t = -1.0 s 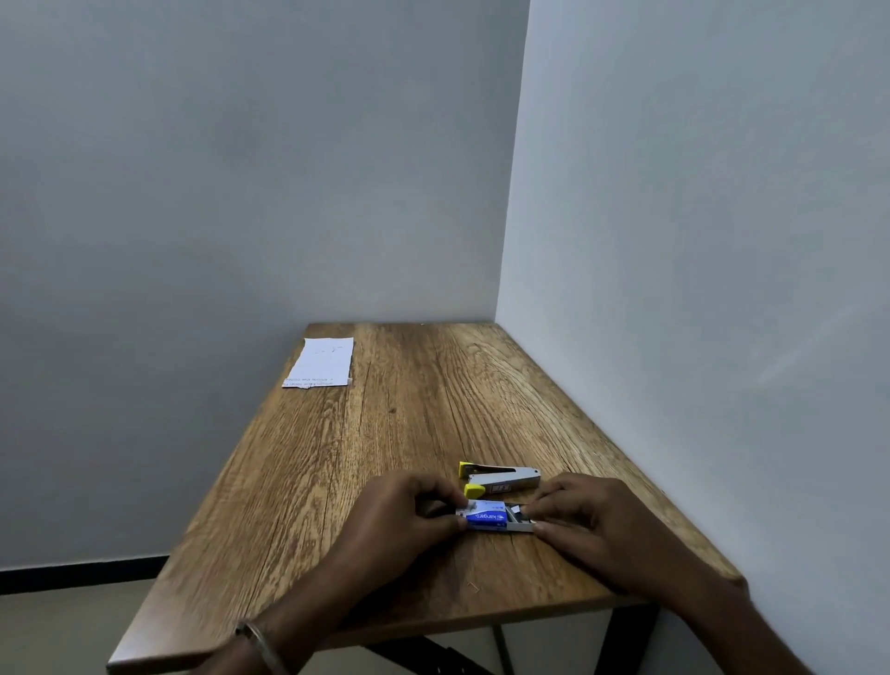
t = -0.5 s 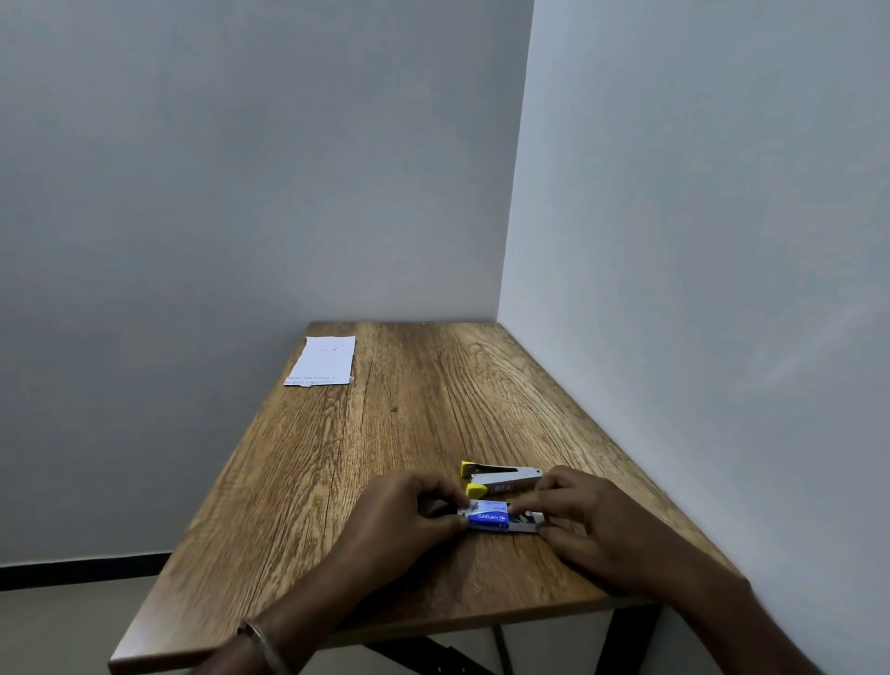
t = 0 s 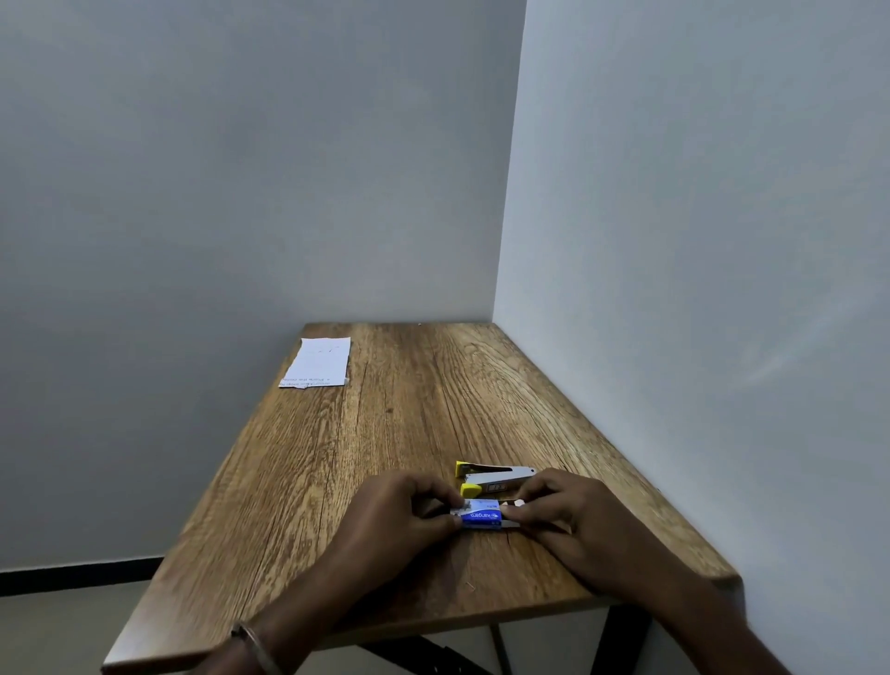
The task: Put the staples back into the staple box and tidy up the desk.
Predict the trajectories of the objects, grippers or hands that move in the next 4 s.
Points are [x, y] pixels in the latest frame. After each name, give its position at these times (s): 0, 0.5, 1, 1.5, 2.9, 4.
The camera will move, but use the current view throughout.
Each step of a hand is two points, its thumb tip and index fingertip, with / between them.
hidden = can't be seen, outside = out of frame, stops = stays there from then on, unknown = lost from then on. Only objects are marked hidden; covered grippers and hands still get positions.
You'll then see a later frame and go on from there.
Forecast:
small blue staple box: [481, 515] [482, 513] [483, 514] [482, 509] [488, 449] [458, 347]
yellow and silver stapler: [494, 479] [494, 479] [494, 479] [494, 479] [491, 459] [461, 352]
left hand: [462, 517]/[466, 499] [464, 517]/[465, 499] [464, 517]/[465, 498] [465, 514]/[463, 494] [475, 457]/[472, 437] [447, 347]/[449, 344]
right hand: [519, 525]/[496, 509] [512, 522]/[499, 491] [506, 525]/[502, 508] [502, 521]/[493, 473] [499, 458]/[493, 441] [473, 356]/[465, 345]

